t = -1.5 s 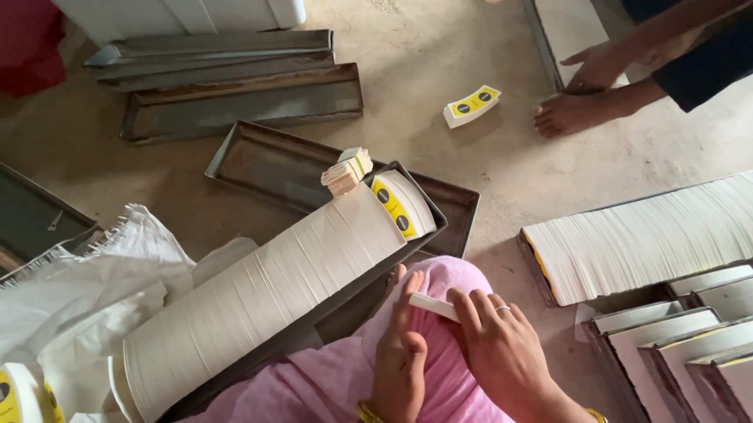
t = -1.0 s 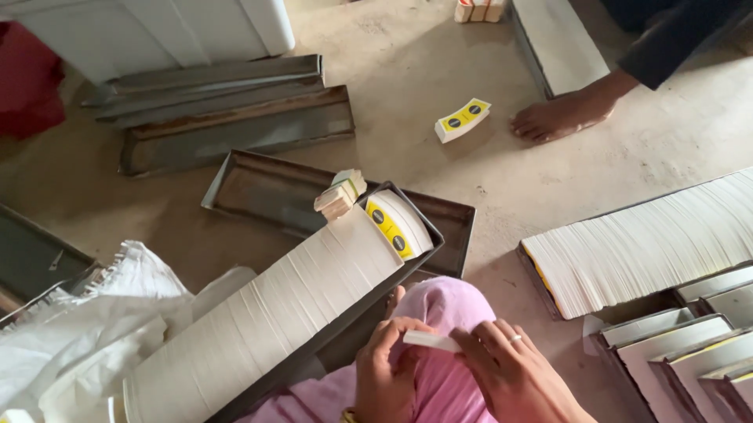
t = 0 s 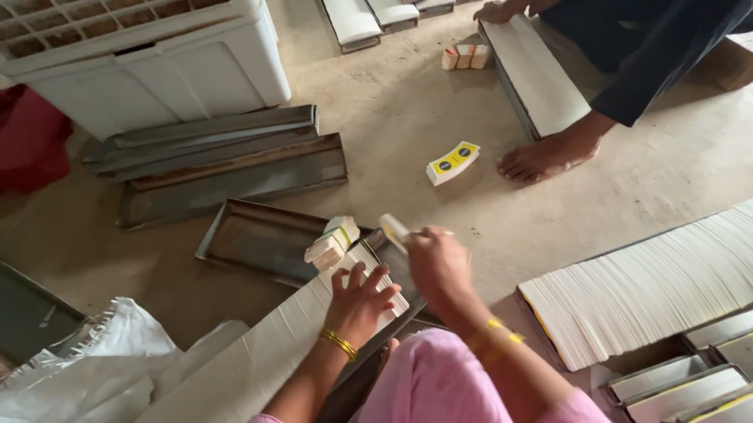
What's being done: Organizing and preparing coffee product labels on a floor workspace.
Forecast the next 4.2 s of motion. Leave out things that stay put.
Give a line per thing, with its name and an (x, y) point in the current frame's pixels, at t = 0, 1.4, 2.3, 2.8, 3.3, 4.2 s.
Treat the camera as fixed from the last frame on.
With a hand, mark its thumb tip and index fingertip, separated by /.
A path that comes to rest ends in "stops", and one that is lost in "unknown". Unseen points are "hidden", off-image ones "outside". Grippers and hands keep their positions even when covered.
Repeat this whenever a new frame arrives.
left hand: (391, 307)/(395, 291) (408, 306)/(359, 256) (358, 324)/(325, 285) outside outside outside
right hand: (415, 247)/(412, 245) (390, 266)/(384, 270) (393, 257)/(381, 255) unknown

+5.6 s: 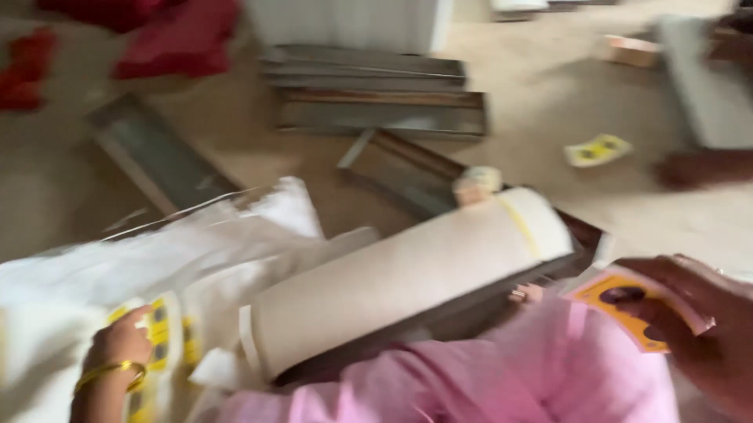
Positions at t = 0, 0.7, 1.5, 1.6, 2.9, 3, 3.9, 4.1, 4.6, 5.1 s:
small stack of yellow coffee labels: (635, 308) (607, 361) (650, 378) (657, 380) (632, 369) (628, 372) (681, 340) (674, 327) (654, 305) (531, 220)
left hand: (145, 329)/(150, 308) (577, 345)/(545, 301) (715, 402)/(655, 321) (714, 404)/(646, 316) (681, 406)/(619, 324) (664, 396)/(597, 314) (570, 218)/(571, 197) (559, 229)/(563, 204) (544, 233)/(551, 215) (533, 222)/(533, 220)
right hand: (625, 311)/(615, 271) (662, 389)/(658, 363) (673, 398)/(677, 365) (685, 398)/(694, 364) (704, 421)/(673, 367) (703, 419)/(674, 368) (715, 354)/(725, 341) (703, 332)/(714, 325) (677, 304)/(684, 296) (553, 233)/(553, 231)

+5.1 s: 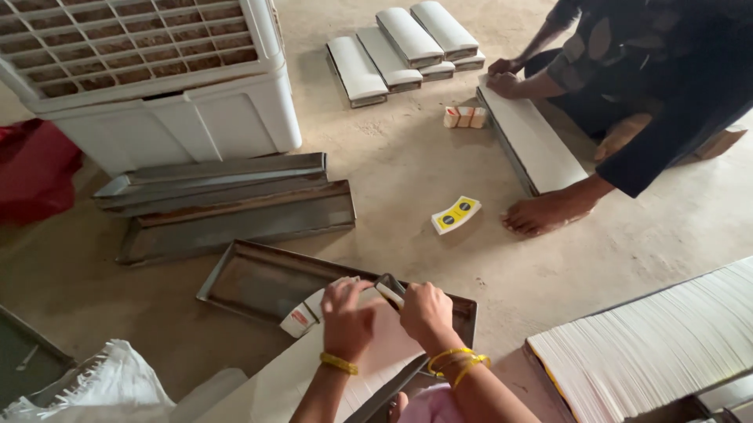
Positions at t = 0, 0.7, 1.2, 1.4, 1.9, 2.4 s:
left hand: (382, 309)/(383, 306) (424, 353)/(391, 300) (434, 339)/(393, 291) (434, 331)/(394, 289) (401, 335)/(373, 305) (445, 358)/(416, 314)
right hand: (411, 310)/(411, 306) (413, 312)/(393, 305) (409, 310)/(400, 313) (411, 310)/(398, 309) (421, 313)/(397, 299) (420, 316)/(399, 298)

